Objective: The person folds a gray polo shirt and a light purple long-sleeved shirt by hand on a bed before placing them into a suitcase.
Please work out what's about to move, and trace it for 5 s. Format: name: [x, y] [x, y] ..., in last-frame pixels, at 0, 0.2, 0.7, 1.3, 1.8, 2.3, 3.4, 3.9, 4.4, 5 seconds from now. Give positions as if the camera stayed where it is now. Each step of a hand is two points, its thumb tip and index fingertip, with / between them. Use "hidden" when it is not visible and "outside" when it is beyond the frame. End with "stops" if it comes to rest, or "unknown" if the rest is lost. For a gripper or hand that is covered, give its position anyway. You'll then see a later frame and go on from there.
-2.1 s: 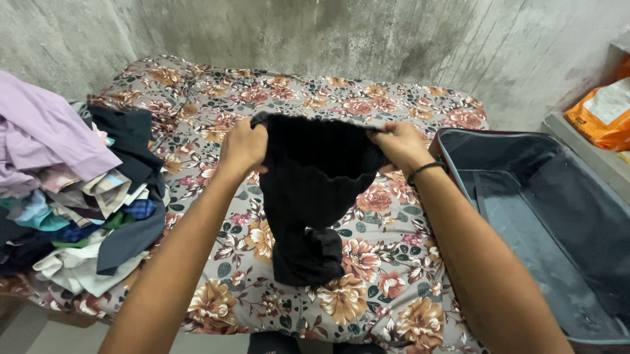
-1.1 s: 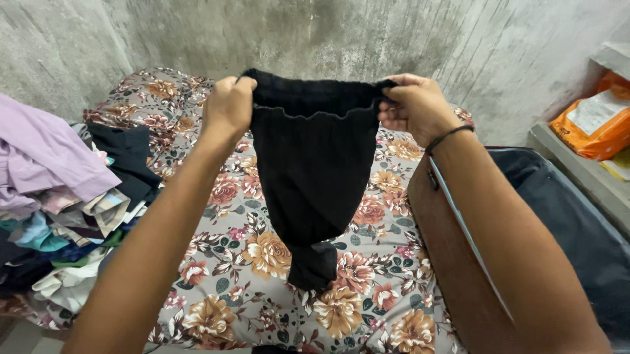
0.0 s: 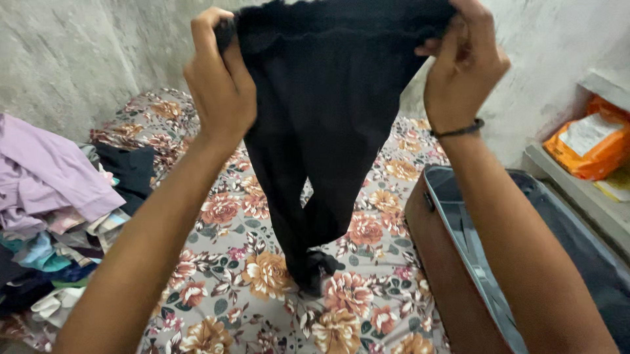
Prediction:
black leggings: [325, 113] [324, 114] [325, 146] [302, 181] [302, 185] [304, 181] [314, 109] [313, 74] [312, 74] [310, 143]
left hand: [233, 39]/[231, 24] [250, 48]/[239, 21] [266, 87]/[263, 60] [275, 108]/[255, 104] [268, 116]/[254, 113] [264, 130]/[253, 115] [218, 53]/[231, 10] unknown
right hand: [455, 21]/[445, 3] [467, 32]/[452, 4] [406, 72]/[420, 31] [362, 134]/[365, 130] [363, 136]/[356, 130] [380, 135]/[391, 119] [404, 46]/[412, 29] [428, 16]/outside [417, 25]/outside [414, 73]/[406, 55]

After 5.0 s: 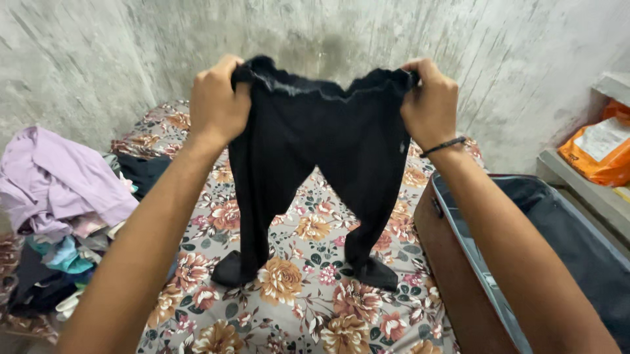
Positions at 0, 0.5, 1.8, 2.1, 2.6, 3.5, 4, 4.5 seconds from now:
black leggings: [317, 152] [320, 178] [327, 157] [329, 177] [335, 212] [309, 202] [300, 189] [269, 181]
left hand: [247, 77]/[246, 65] [280, 92]/[285, 85] [251, 36]/[272, 26] [235, 103]/[238, 98] [291, 166]/[287, 156] [308, 153]/[314, 142] [302, 159]/[301, 139] [268, 136]/[262, 121]
right hand: [415, 86]/[406, 70] [397, 103]/[390, 96] [353, 180]/[326, 176] [337, 190]/[332, 151] [326, 164]/[314, 141] [333, 188]/[321, 157] [316, 133]/[303, 114] [267, 191]/[267, 153]

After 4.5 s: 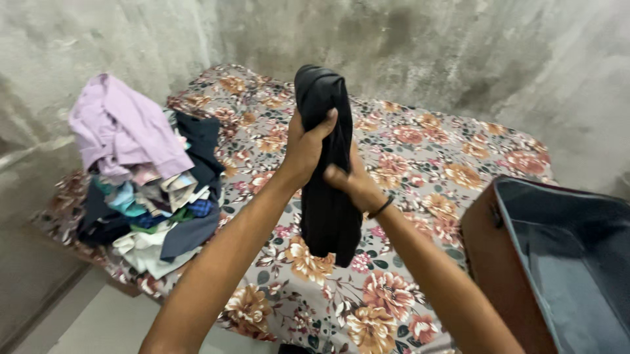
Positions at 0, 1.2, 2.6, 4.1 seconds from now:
black leggings: [328, 162] [190, 206] [88, 80] [135, 102]
left hand: [336, 114]/[331, 97] [226, 208]/[183, 174] [124, 119]/[116, 99] [340, 172]/[342, 204]
right hand: [326, 173]/[329, 132] [221, 184]/[228, 149] [132, 122]/[135, 86] [372, 190]/[362, 210]

